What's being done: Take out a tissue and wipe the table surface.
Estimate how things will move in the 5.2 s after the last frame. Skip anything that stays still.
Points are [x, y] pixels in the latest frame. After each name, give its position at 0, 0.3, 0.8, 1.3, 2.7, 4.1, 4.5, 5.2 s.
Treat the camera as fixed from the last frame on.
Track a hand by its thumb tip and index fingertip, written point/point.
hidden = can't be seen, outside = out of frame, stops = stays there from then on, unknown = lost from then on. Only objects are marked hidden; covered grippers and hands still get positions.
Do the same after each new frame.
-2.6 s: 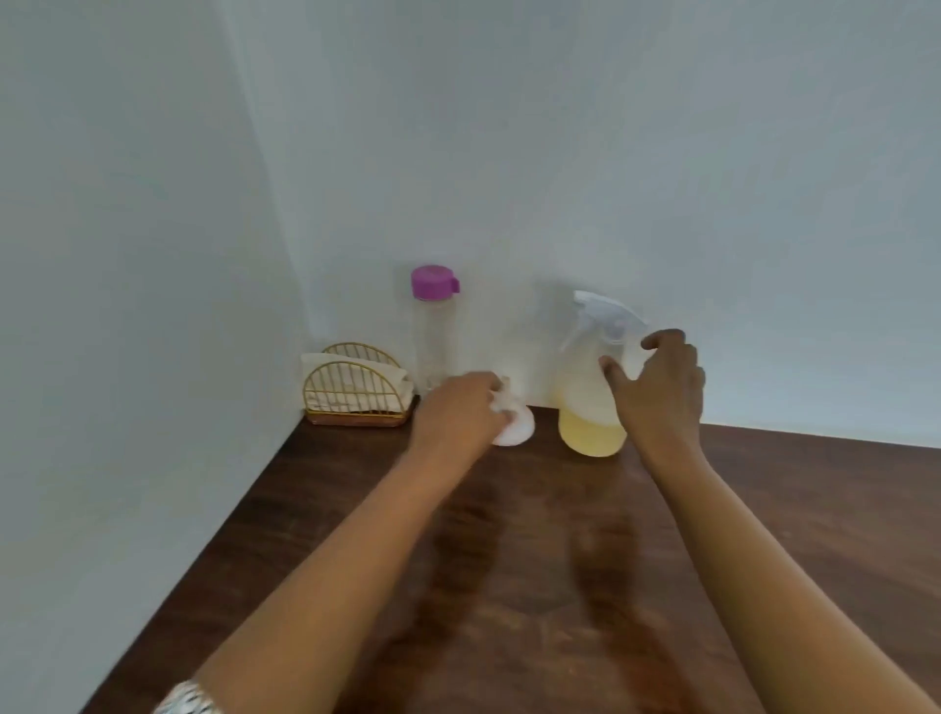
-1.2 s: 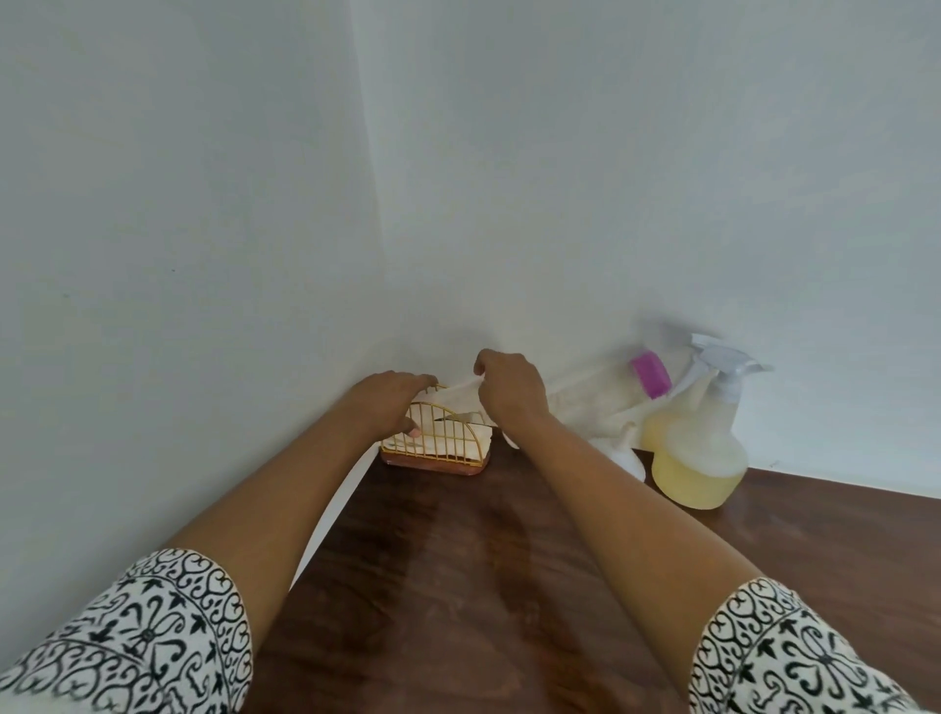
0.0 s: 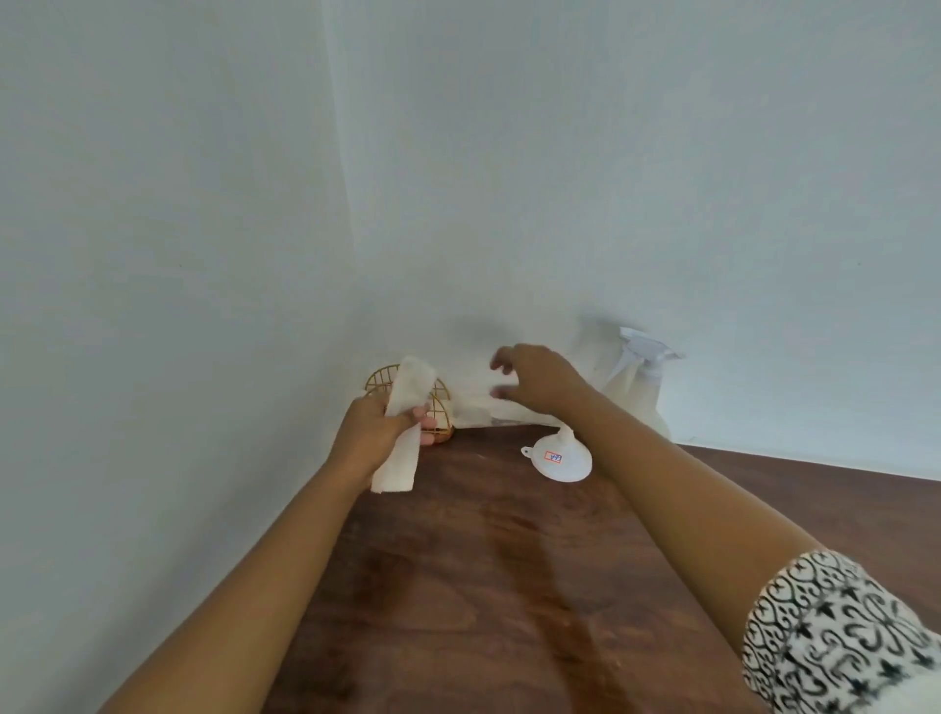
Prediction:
white folded tissue: [403, 424] [377, 463] [383, 466] [382, 468] [426, 484] outside outside outside
clear bottle with purple cap: [507, 408] [525, 409] [519, 374] [489, 367] stops
left hand: [425, 409]/[426, 406] [397, 442]/[398, 436] [402, 443]/[405, 437] [403, 445]/[403, 438] [435, 447]/[449, 453] outside outside outside
right hand: [487, 389]/[491, 366] [519, 409]/[496, 384] [502, 388]/[486, 379] [485, 391]/[469, 386] [564, 445]/[546, 399] outside outside outside

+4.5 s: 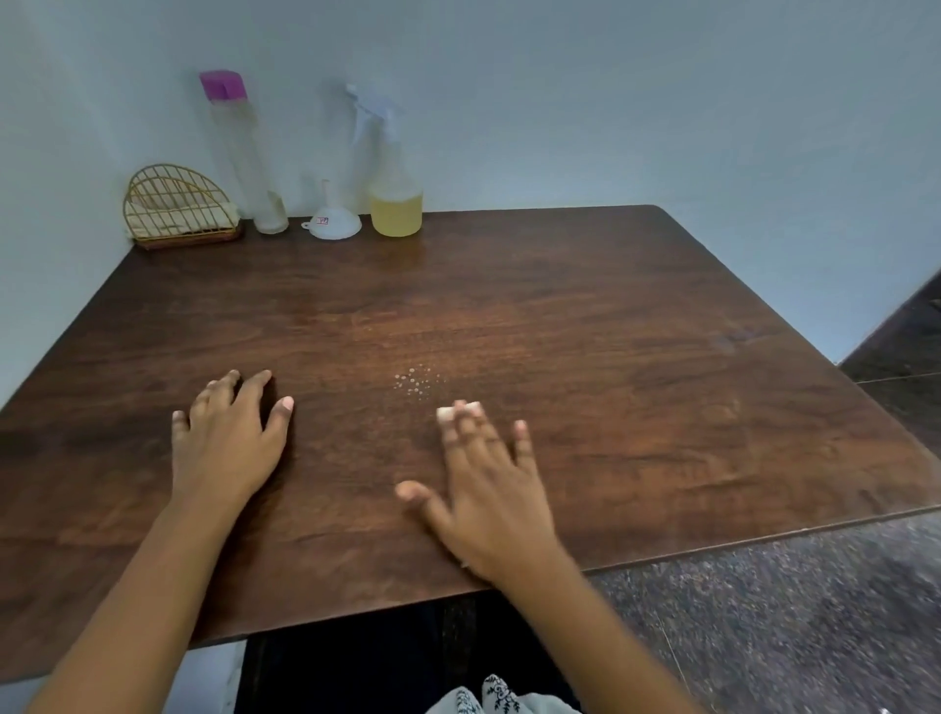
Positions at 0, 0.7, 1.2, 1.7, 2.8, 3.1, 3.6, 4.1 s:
white folded tissue: [457, 414] [497, 435] [464, 392] [472, 345] [361, 308] [497, 290] [374, 296] [256, 311]
left hand: [285, 401]/[259, 375] [284, 401]/[259, 377] [287, 380]/[261, 357] [283, 337]/[265, 317] [237, 331]/[246, 311] [230, 337]/[228, 309] [193, 335]/[171, 312] [158, 340]/[151, 317]
right hand: [409, 480]/[452, 399] [464, 454]/[499, 382] [426, 393]/[470, 343] [442, 343]/[480, 308] [318, 306]/[369, 279] [463, 286]/[516, 274] [341, 291]/[393, 268] [220, 318]/[267, 284]

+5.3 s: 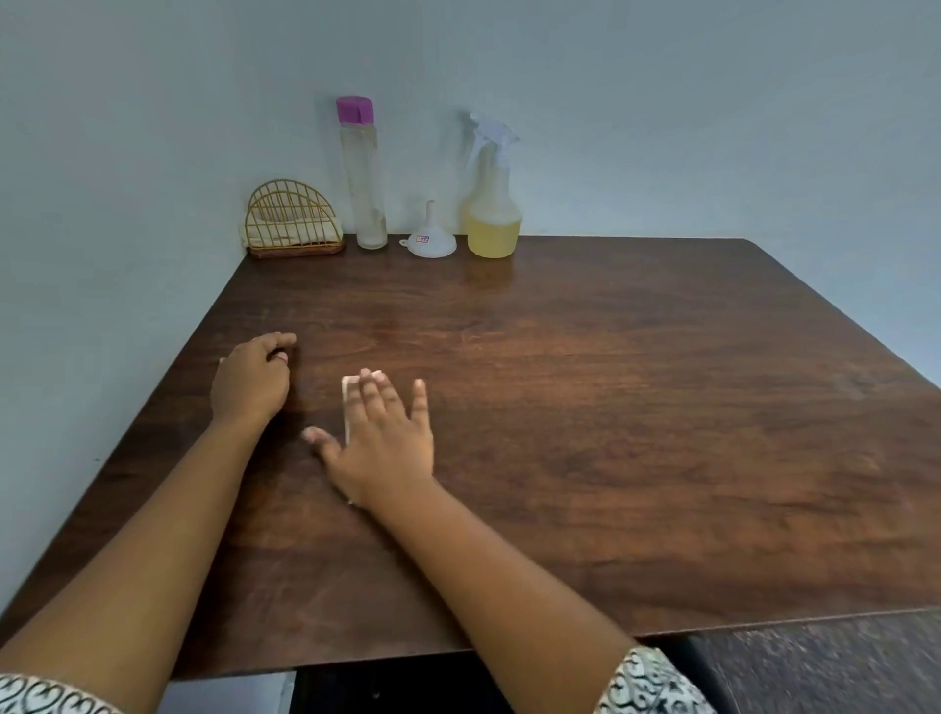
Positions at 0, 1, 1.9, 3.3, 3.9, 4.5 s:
white folded tissue: [348, 412] [584, 467] [380, 522] [414, 321] [655, 399] [645, 496]
left hand: [277, 349]/[288, 331] [296, 403]/[294, 373] [292, 407]/[293, 379] [290, 364]/[290, 340] [359, 384]/[361, 360] [495, 420]/[500, 391]
right hand: [312, 424]/[358, 370] [541, 470]/[604, 424] [320, 549]/[391, 457] [384, 325]/[417, 300] [632, 376]/[668, 352] [652, 441]/[627, 404]

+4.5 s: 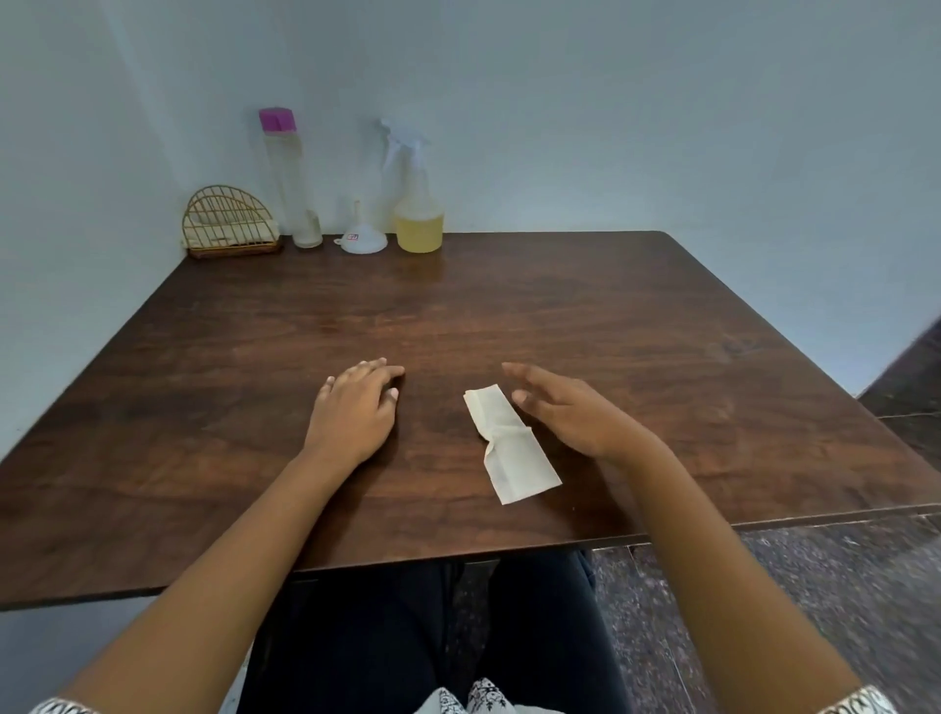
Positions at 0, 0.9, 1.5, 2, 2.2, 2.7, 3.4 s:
white folded tissue: [509, 443] [546, 386] [641, 500] [379, 580] [502, 525] [576, 348] [874, 258]
left hand: [389, 387]/[399, 363] [391, 387]/[400, 367] [391, 390]/[400, 368] [391, 393]/[402, 369] [405, 387]/[421, 368] [574, 336]/[573, 346] [806, 280]/[814, 278]
right hand: [509, 393]/[498, 366] [568, 379]/[542, 371] [679, 498]/[648, 464] [395, 560]/[361, 535] [517, 508]/[487, 489] [597, 317]/[583, 314] [887, 236]/[894, 231]

